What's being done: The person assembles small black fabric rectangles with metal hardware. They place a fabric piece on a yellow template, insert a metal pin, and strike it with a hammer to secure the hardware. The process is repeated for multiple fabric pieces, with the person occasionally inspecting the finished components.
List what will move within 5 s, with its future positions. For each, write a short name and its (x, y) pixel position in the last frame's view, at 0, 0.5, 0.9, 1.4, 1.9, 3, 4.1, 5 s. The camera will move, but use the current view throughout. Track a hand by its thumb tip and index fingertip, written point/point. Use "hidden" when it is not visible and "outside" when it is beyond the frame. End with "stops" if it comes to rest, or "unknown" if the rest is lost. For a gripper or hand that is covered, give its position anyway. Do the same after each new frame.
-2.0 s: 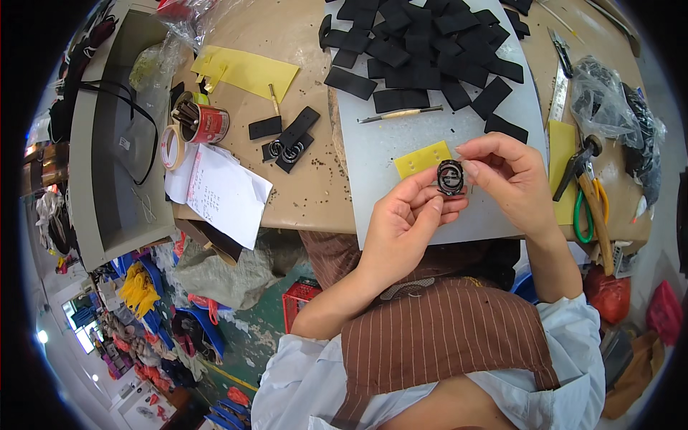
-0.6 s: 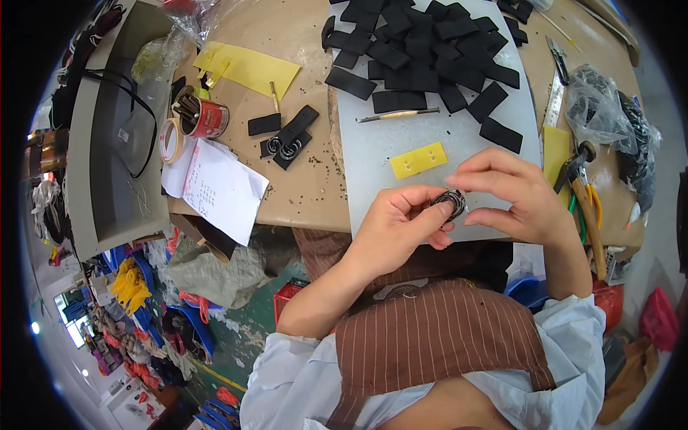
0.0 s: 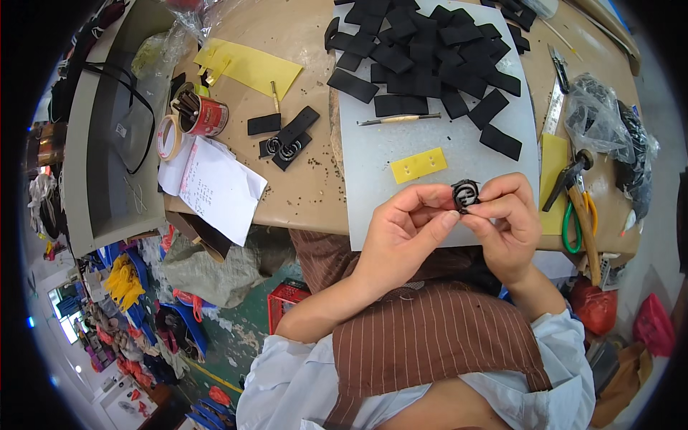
dark metal double-ring buckle: (466, 196) (448, 204) (457, 213) (455, 209) (453, 229) (457, 223) (487, 203) (468, 215)
small yellow template with holes: (418, 166) (418, 166) (418, 166) (418, 166) (418, 166) (418, 166) (434, 156) (462, 206)
left hand: (449, 211)/(454, 190) (442, 218)/(438, 200) (449, 227)/(447, 207) (447, 221)/(448, 203) (444, 228)/(453, 210) (442, 243)/(449, 211) (420, 173)/(426, 138) (463, 230)/(465, 175)
right hand: (456, 223)/(467, 212) (455, 228)/(466, 203) (469, 223)/(469, 210) (466, 215)/(465, 196) (475, 236)/(462, 208) (467, 220)/(469, 211) (490, 214)/(492, 190) (475, 224)/(478, 205)

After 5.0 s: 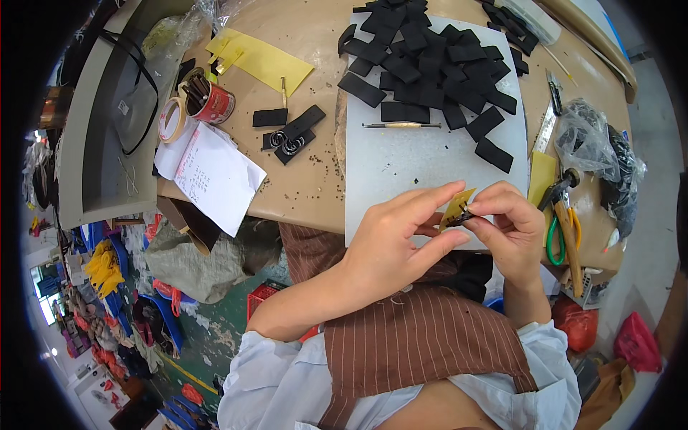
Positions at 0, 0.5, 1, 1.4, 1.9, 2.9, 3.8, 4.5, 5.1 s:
dark metal double-ring buckle: (460, 218) (454, 231) (456, 226) (455, 223) (446, 217) (441, 203) (440, 203) (440, 203) (452, 227)
small yellow template with holes: (457, 207) (457, 215) (457, 218) (462, 220) (454, 211) (441, 203) (440, 203) (439, 204) (430, 208)
left hand: (455, 231)/(460, 180) (447, 245)/(457, 191) (441, 232)/(453, 206) (440, 231)/(444, 211) (436, 206)/(435, 187) (375, 166)/(420, 186) (372, 165)/(421, 185) (414, 199)/(422, 186) (409, 205)/(407, 189)
right hand: (465, 228)/(470, 209) (460, 239)/(465, 224) (458, 235)/(464, 207) (461, 229)/(465, 215) (461, 212)/(450, 207) (486, 181)/(450, 190) (484, 184)/(450, 190) (452, 220)/(453, 183) (453, 240)/(457, 208)

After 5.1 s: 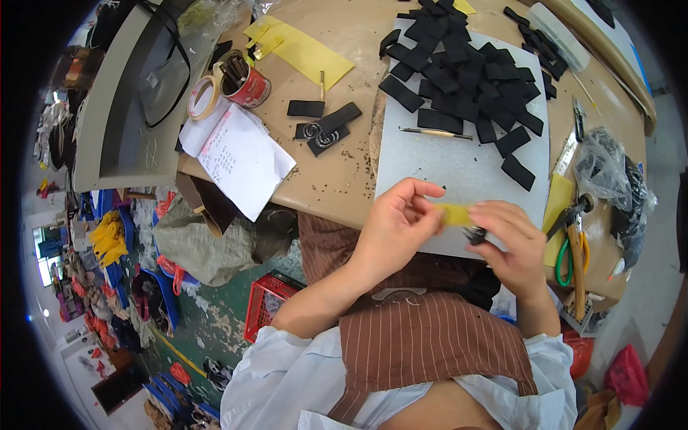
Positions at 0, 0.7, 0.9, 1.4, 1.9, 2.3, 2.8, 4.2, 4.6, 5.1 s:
dark metal double-ring buckle: (475, 234) (554, 136) stops
small yellow template with holes: (454, 215) (460, 176) (460, 176) (460, 176) (460, 176) (460, 176) (460, 176) (465, 187) (444, 205) (449, 205)
black fabric rectangle: (440, 121) (440, 121) (439, 121) (455, 187) (450, 208) (448, 207) (447, 208) (449, 210) hidden hidden
black fabric rectangle: (518, 172) (518, 172) (526, 172) (521, 195) (453, 204) (449, 203) (449, 204) (448, 208) hidden hidden
left hand: (434, 210)/(433, 195) (436, 163)/(432, 147) (415, 125)/(422, 114) (420, 192)/(437, 149) (425, 229)/(427, 177) (427, 221)/(423, 172) (424, 221)/(425, 176) (423, 222)/(432, 196) (427, 224)/(424, 163) (426, 221)/(432, 172)
right hand: (473, 248)/(481, 217) (530, 196)/(536, 170) (531, 198)/(539, 176) (528, 217)/(534, 190) (476, 221)/(471, 186) (471, 220)/(465, 182) (469, 220)/(465, 176) (477, 189)/(468, 180) (454, 203)/(456, 201) (496, 200)/(495, 183)

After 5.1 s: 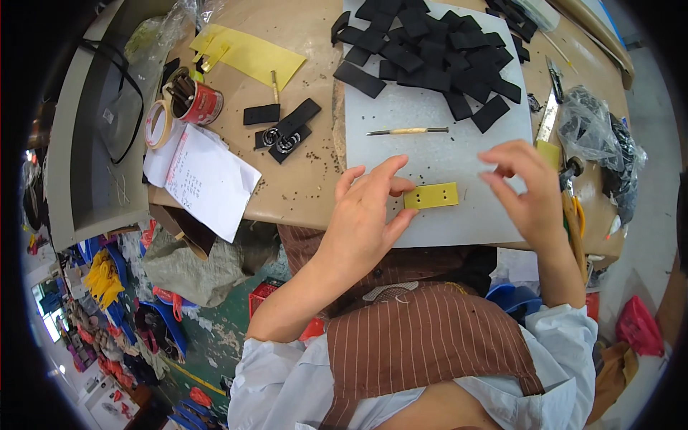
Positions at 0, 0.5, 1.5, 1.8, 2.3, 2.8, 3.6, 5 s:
small yellow template with holes: (431, 196) (432, 196) (450, 223) (450, 223) (450, 223) (450, 223) (450, 223) (428, 200)
metal hole punch with taped grip: (409, 131) (409, 131) (437, 166) (451, 164) (471, 174) (456, 171) (406, 164) (383, 135)
hammer with wooden handle: (571, 212) (571, 212) (571, 212) (574, 200) (678, 261) hidden (504, 208) (589, 199)
left hand: (408, 212)/(407, 160) (407, 212)/(410, 170) (442, 180)/(436, 175) (450, 179)/(444, 172) (464, 189)/(459, 178) (462, 191)/(441, 186) (420, 176)/(414, 173) (420, 164)/(402, 168)
right hand: (481, 181)/(478, 162) (457, 208)/(454, 201) (502, 200)/(499, 182) (574, 200)/(579, 190) unknown

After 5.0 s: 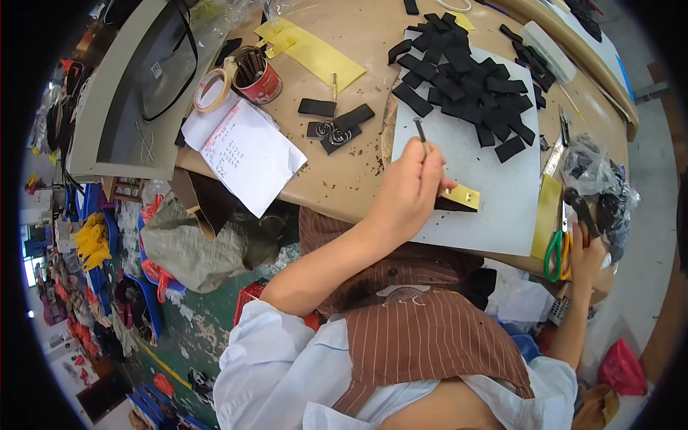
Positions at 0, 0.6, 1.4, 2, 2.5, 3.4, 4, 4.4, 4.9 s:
small yellow template with holes: (460, 195) (467, 180) hidden hidden (503, 173) stops
metal hole punch with taped grip: (425, 144) hidden hidden (392, 43) (445, 218) (410, 178) (421, 180) (417, 225) (424, 215)
hammer with wooden handle: (583, 228) (565, 233) stops
black fabric rectangle: (456, 206) (463, 201) (356, 107) (297, 94) stops
black fabric rectangle: (456, 204) (462, 197) (346, 89) (324, 71) stops
black fabric rectangle: (413, 100) (413, 100) (411, 95) (416, 130) (454, 193) stops
black fabric rectangle: (510, 148) (510, 148) (510, 148) (510, 148) (493, 142) (444, 197) stops
left hand: (450, 173)/(435, 174) (435, 214)/(442, 197) (354, 135)/(338, 141) (392, 58)/(379, 64) (437, 215)/(428, 211) (426, 208)/(413, 188) (423, 208)/(413, 192) (416, 213)/(414, 211) (418, 210)/(414, 208)
right hand: (577, 226)/(582, 216) (480, 191)/(478, 176) (438, 129)/(432, 110) (450, 148)/(436, 137) (509, 165)/(505, 144) (461, 214)/(459, 185) (467, 217)/(470, 189) (468, 219)/(468, 209) (468, 215)/(471, 190)

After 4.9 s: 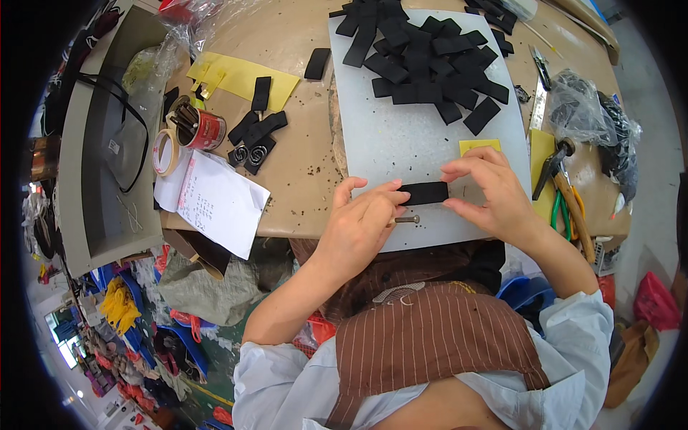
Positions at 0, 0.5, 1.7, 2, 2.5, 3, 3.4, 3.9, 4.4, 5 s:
small yellow template with holes: (480, 147) (480, 150) (425, 195) (425, 194) (423, 195) (435, 196) (428, 195) stops
metal hole punch with taped grip: (402, 219) (401, 221) (394, 184) (387, 186) (345, 161) (433, 168) (430, 161) (456, 179) (453, 177) (396, 167)
hammer with wooden handle: (566, 192) (566, 192) (566, 192) (566, 192) (566, 192) (566, 192) (568, 187) (614, 182) (645, 154) (499, 190)
left hand: (396, 213)/(388, 217) (395, 212)/(386, 218) (407, 207)/(391, 191) (407, 209)/(393, 190) (383, 177)/(382, 160) (430, 178)/(429, 173) (435, 176)/(425, 175) (450, 192)/(439, 183) (450, 195)/(429, 189) (407, 177)/(400, 181)
right hand: (452, 205)/(448, 177) (484, 161)/(491, 147) (465, 171)/(461, 156) (453, 211)/(451, 197) (449, 206)/(447, 199) (452, 204)/(449, 196) (568, 188)/(574, 175) (621, 220)/(612, 204) (624, 169)/(615, 167) (500, 204)/(519, 197)

